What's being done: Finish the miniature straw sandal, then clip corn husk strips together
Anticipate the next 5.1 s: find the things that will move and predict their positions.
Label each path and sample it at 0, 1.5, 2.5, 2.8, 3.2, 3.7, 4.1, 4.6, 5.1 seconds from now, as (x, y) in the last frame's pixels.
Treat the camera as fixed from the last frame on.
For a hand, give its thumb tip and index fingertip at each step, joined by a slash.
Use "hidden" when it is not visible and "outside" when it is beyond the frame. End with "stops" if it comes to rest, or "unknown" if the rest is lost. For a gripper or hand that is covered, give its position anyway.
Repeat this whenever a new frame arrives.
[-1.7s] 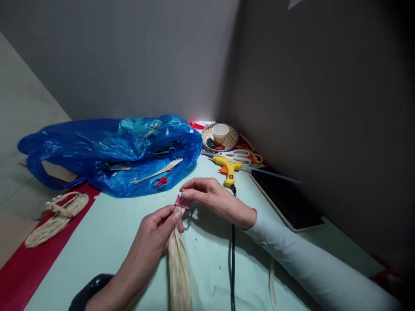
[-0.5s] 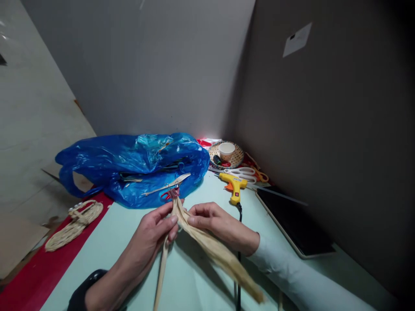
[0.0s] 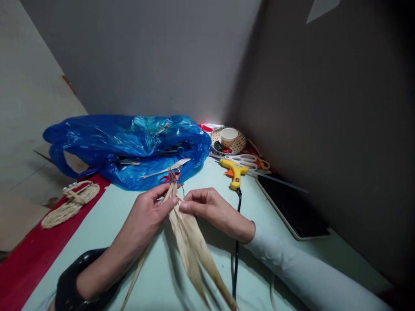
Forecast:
corn husk strips bundled with a pink binder clip: (180, 220) (179, 219) (176, 223) (175, 220) (181, 227) (188, 228) (176, 223) (174, 222) (177, 221)
left hand: (187, 196)/(187, 188) (190, 203)/(194, 190) (185, 196)/(182, 202) (185, 199)/(182, 202) (190, 206)/(183, 214) (194, 213)/(195, 215) (190, 205)/(190, 199) (186, 202)/(179, 204) (182, 205)/(183, 213)
right hand: (178, 206)/(186, 213) (182, 194)/(188, 204) (181, 198)/(185, 216) (185, 192)/(184, 196) (198, 185)/(198, 189) (199, 192)/(188, 190) (176, 211)/(180, 209) (181, 201)/(186, 213) (182, 198)/(188, 217)

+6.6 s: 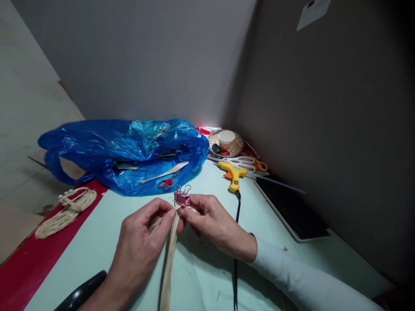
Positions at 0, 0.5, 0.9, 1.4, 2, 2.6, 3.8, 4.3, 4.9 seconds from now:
corn husk strips bundled with a pink binder clip: (175, 225) (187, 203) (191, 210) (189, 229) (183, 212) (177, 229) (184, 233) (179, 218) (167, 232)
left hand: (176, 210)/(179, 220) (182, 225)/(193, 208) (184, 219)/(193, 211) (191, 205)/(192, 211) (183, 195)/(178, 213) (187, 198)/(182, 215) (188, 204)/(178, 224) (183, 204)/(179, 219) (181, 200)/(178, 208)
right hand: (179, 208)/(182, 226) (185, 203)/(187, 215) (188, 195)/(194, 207) (178, 209)/(180, 208) (186, 216)/(187, 213) (194, 213)/(191, 216) (188, 212)/(202, 226) (180, 228)/(176, 249) (169, 237)/(180, 235)

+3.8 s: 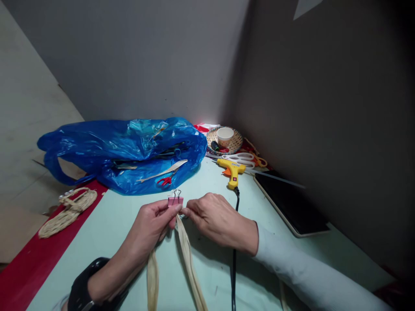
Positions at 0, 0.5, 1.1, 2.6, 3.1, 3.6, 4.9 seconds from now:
corn husk strips bundled with a pink binder clip: (182, 230) (176, 215) (164, 229) (164, 224) (171, 228) (172, 227) hidden
left hand: (184, 202)/(175, 221) (180, 202)/(176, 217) (177, 197)/(175, 206) (169, 196)/(169, 204) (174, 203)/(172, 210) (174, 200)/(175, 207) unknown
right hand: (185, 209)/(200, 223) (177, 226)/(174, 246) (167, 234)/(177, 232) (201, 174)/(200, 180) (182, 194)/(186, 187) (182, 202)/(181, 190) (190, 195)/(192, 184)

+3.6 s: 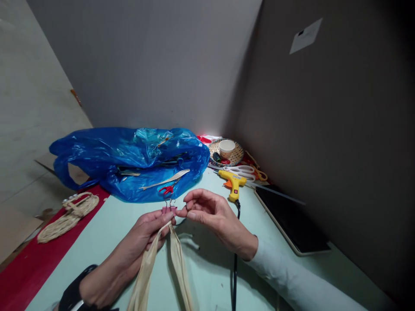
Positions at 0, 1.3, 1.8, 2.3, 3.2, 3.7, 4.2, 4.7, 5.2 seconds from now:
right hand: (187, 213)/(185, 201) (194, 206)/(196, 195) unknown

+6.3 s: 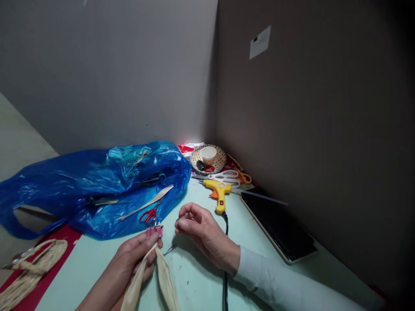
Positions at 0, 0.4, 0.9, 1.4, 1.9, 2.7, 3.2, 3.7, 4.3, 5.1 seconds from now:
corn husk strips bundled with a pink binder clip: (164, 252) (168, 237) (172, 238) (171, 240) (170, 242) (173, 244) (157, 251) (147, 258) (142, 266) (157, 251)
right hand: (177, 224)/(183, 217) (179, 216)/(186, 212) (172, 223)/(181, 216) (175, 221)/(177, 221) (178, 226)/(173, 227) (173, 221)/(171, 213) (177, 217)/(177, 223) (166, 273)/(164, 276) (157, 245)/(155, 248) (158, 233)/(172, 250)

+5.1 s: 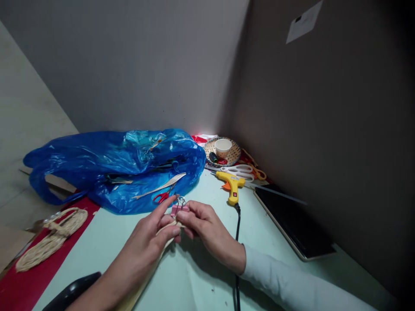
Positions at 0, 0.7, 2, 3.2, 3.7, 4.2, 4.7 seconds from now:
corn husk strips bundled with a pink binder clip: (174, 228) (171, 226) (183, 217) (172, 222) (162, 237) (188, 229) (185, 231)
left hand: (182, 221)/(178, 196) (175, 216)/(173, 229) (176, 211)/(175, 204) (180, 207)/(177, 216) (180, 207)/(180, 216) (193, 222)/(186, 242) (186, 217)/(182, 235)
right hand: (177, 211)/(189, 229) (175, 217)/(182, 226) (188, 203)/(195, 212) (178, 244)/(171, 240) (173, 213)/(174, 214) (182, 199)/(187, 212) (188, 194)/(186, 208)

